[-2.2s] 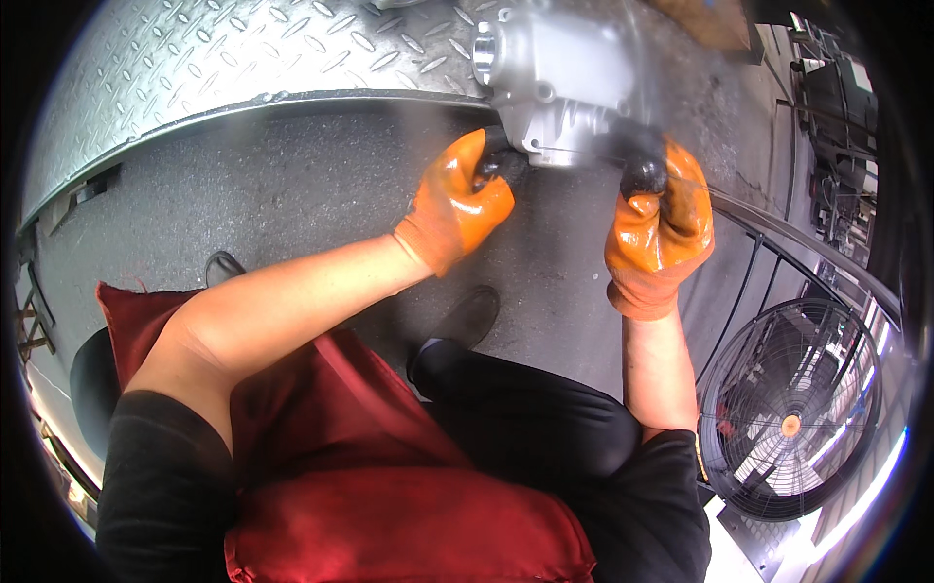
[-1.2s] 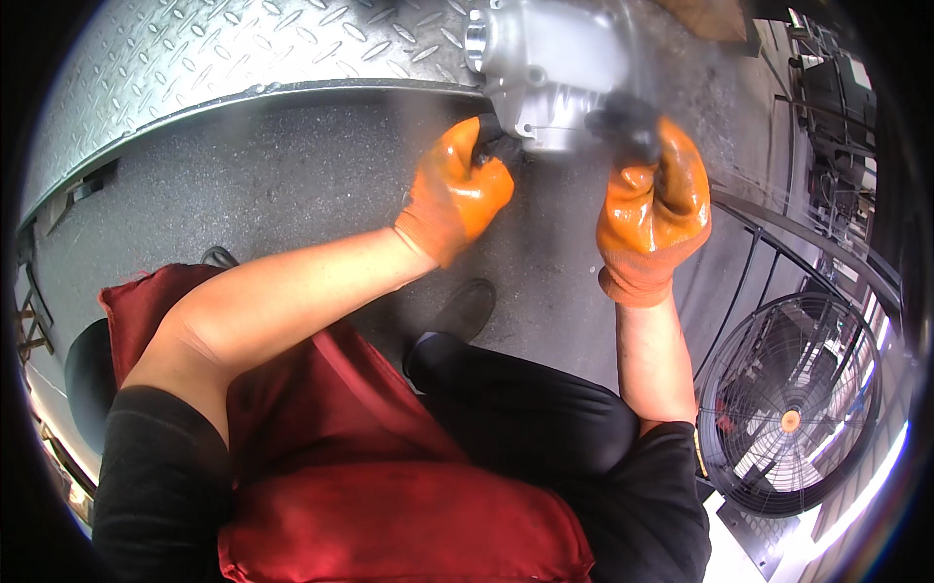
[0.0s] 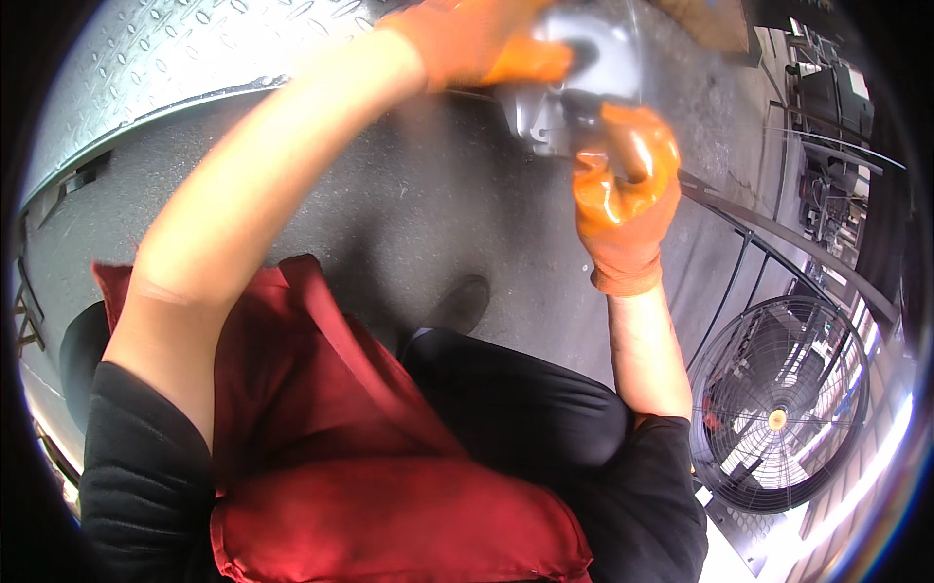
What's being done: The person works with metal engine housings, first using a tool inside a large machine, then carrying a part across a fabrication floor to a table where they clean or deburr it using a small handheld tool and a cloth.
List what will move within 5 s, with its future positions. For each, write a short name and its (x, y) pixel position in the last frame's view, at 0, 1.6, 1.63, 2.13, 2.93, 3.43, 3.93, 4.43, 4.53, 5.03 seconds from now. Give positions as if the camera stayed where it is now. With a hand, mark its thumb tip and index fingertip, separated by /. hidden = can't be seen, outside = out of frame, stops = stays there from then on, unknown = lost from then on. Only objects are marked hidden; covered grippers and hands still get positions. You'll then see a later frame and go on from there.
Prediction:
silver cast metal housing: (576, 76) (579, 67) (579, 67) (584, 77) (564, 91) (563, 83) (569, 96) stops
thin metal wire: (642, 131) (507, 187) (510, 197) (584, 200) (589, 212) (590, 215) (580, 209) (560, 207) (567, 207) (577, 205)
left hand: (553, 47)/outside (516, 163)/(524, 168) (518, 168)/(527, 175) (570, 180)/(572, 186) (580, 180)/(595, 181) (582, 173)/(595, 178) (574, 169)/(579, 171) (575, 174)/(581, 173) (575, 178)/(580, 174) (580, 181)/(584, 172)
right hand: (585, 144)/(607, 113) (597, 170)/(613, 143) (586, 175)/(601, 147) (575, 211)/(594, 196) (590, 214)/(578, 208) (606, 262)/(618, 236) (619, 243)/(629, 243) (641, 219)/(655, 201) (661, 226)/(680, 217) (604, 217)/(621, 205)

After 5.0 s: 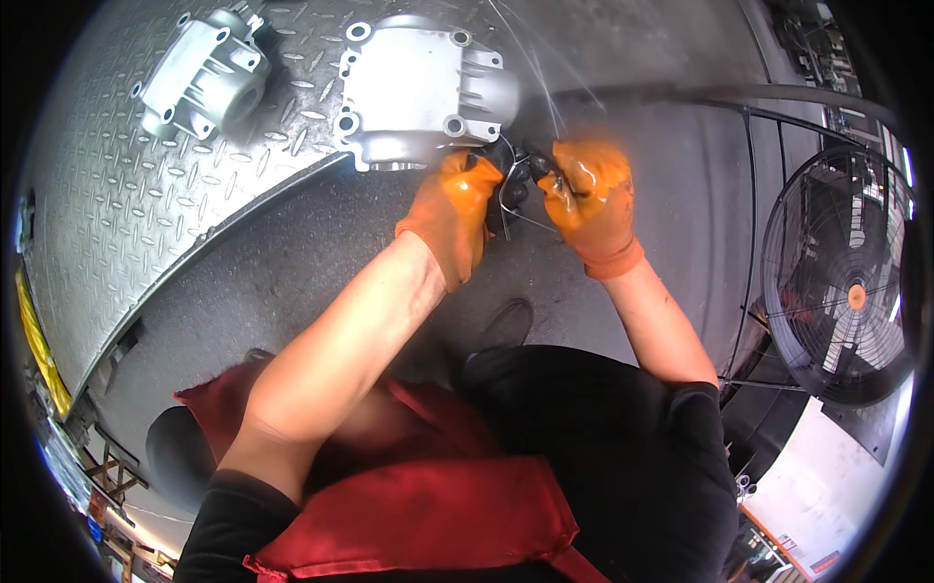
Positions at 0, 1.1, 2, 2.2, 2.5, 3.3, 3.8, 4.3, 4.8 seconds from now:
thin metal wire: (508, 187) (523, 171) (529, 183) (526, 186) (517, 181) (528, 175) (520, 181) (525, 165) (467, 307)
left hand: (498, 161)/(501, 149) (497, 157)/(500, 145) (479, 162)/(488, 158) (488, 160)/(499, 160) (495, 158)/(503, 158) (502, 160)/(508, 147) (493, 163)/(499, 166) (497, 157)/(494, 163) (493, 222)/(494, 212)
right hand: (544, 182)/(548, 163) (556, 168)/(565, 151) (598, 165)/(611, 145) (558, 185)/(555, 180) (534, 188)/(542, 180) (538, 174)/(535, 169) (541, 189)/(542, 170) (553, 199)/(556, 183) (600, 149)/(587, 140)

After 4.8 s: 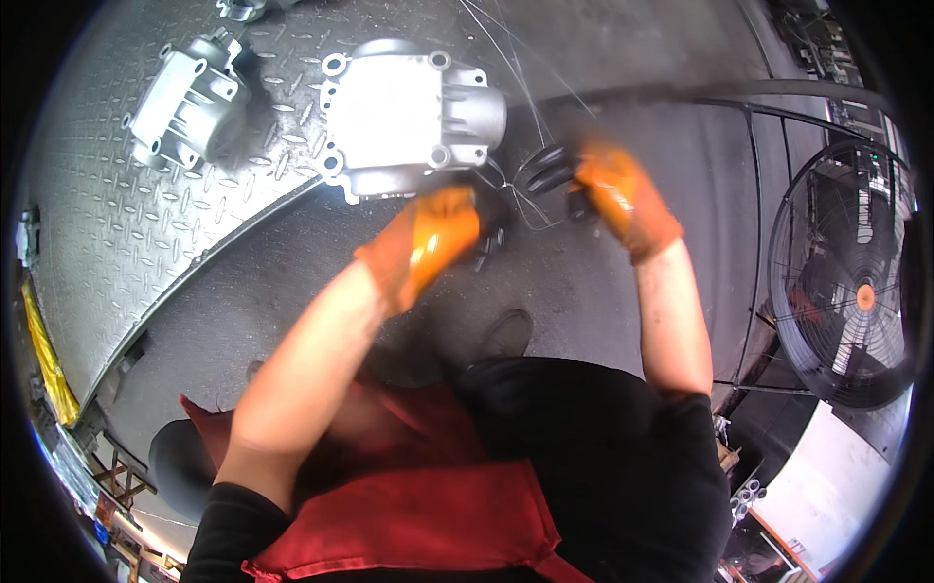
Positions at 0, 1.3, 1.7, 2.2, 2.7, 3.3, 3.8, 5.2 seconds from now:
silver cast metal housing: (185, 105) (185, 105) (236, 119) (286, 162) (267, 151) (267, 151) (267, 151) (275, 175)
thin metal wire: (511, 66) (511, 66) (511, 66) (511, 66) (538, 53) (231, 101) (189, 227) (164, 283)
left hand: (479, 240)/(481, 229) (103, 106)/(115, 47) (193, 105)/(198, 82) (214, 132)/(217, 69) (223, 144)/(227, 57) (345, 53)/(432, 45) (320, 314)/(347, 272) (245, 221)/(234, 124)
right hand: (590, 159)/(578, 149) (319, 197)/(345, 104) (254, 189)/(286, 79) (502, 94)/(550, 84) (583, 119)/(570, 130) (454, 213)/(438, 231) (393, 218)/(358, 152) (304, 192)/(300, 157)

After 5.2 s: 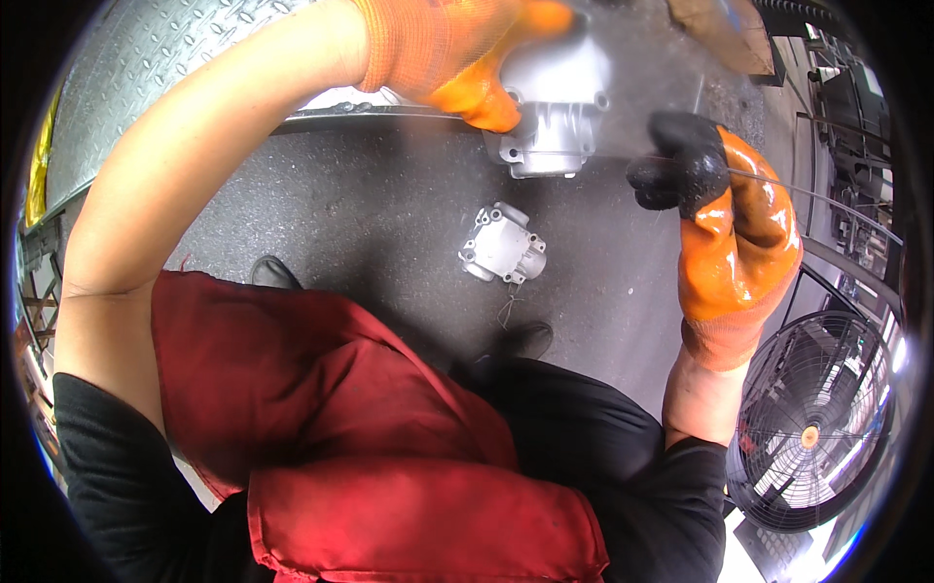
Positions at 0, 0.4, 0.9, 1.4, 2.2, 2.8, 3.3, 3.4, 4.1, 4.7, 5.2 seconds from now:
silver cast metal housing: (552, 99) (549, 102) (549, 101) (535, 93) (535, 93) (542, 80) (560, 93) (546, 90) (538, 94) (552, 84) (552, 84)
thin metal wire: (744, 175) (704, 126) (692, 129) (514, 188) (579, 218) (678, 210) (690, 244) (679, 231) (666, 254) (688, 276) (687, 258)
left hand: (510, 111)/(546, 29) (514, 123)/(558, 33) (512, 122)/(554, 31) (406, 176)/(418, 151) (491, 213)/(503, 213) (548, 221)/(566, 210) (596, 198)/(606, 192) (584, 197)/(582, 201) (578, 181)/(582, 182) (580, 182)/(591, 190) (586, 172)/(607, 182)
right hand: (690, 169)/(687, 142) (655, 145)/(649, 110) (655, 153)/(657, 135) (558, 160)/(549, 129) (581, 185)/(592, 164) (580, 133)/(591, 100) (601, 225)/(618, 218) (592, 231)/(610, 219) (619, 228)/(629, 208) (615, 221)/(616, 212) (615, 228)/(629, 209)

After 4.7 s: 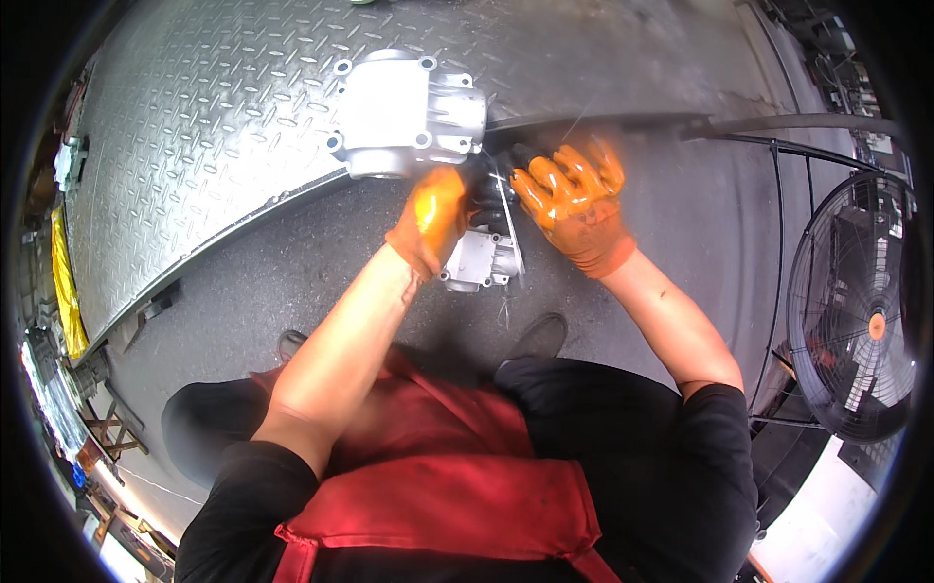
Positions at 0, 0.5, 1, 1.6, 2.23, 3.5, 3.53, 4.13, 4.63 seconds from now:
thin metal wire: (505, 204) (503, 184) (495, 186) (496, 167) (504, 168) (509, 178) (506, 173) (512, 159) (506, 165)
left hand: (480, 170)/(493, 171) (480, 158)/(507, 156) (487, 153)/(505, 151) (489, 148)/(506, 171) (463, 156)/(474, 158) (459, 153)/(484, 157) (459, 152)/(482, 157) (473, 154)/(483, 168) (474, 159)/(487, 165)
right hand: (532, 188)/(526, 179) (536, 194)/(536, 170) (535, 170)/(528, 159) (510, 166)/(515, 157) (536, 169)/(530, 150) (527, 165)/(521, 163) (526, 168)/(521, 164) (549, 192)/(544, 170) (527, 152)/(534, 147)

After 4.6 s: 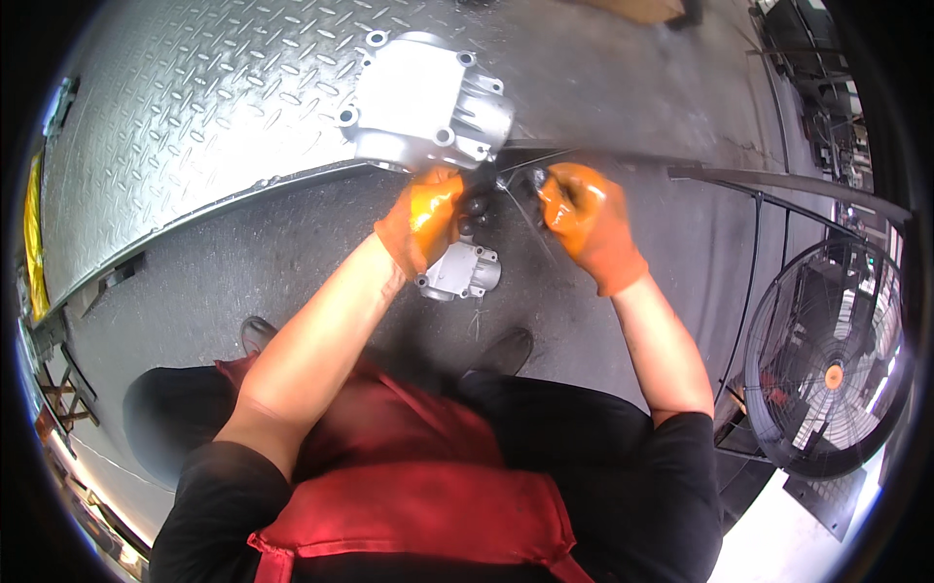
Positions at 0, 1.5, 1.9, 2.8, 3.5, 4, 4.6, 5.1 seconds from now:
silver cast metal housing: (422, 102) (412, 103) (328, 255) stops
silver cast metal housing: hidden outside outside outside (337, 77) (364, 55) stops
left hand: (479, 175)/(493, 184) (332, 46)/(331, 15) (315, 273)/(333, 204) outside (252, 84)/(265, 39) (603, 64)/(628, 35) (626, 86)/(640, 81) (632, 86)/(657, 81)
right hand: (537, 179)/(543, 174) (490, 127)/(484, 124) (395, 288)/(402, 245) outside (355, 103)/(409, 95) (616, 241)/(616, 244) (669, 189)/(677, 185) (667, 194)/(674, 194)

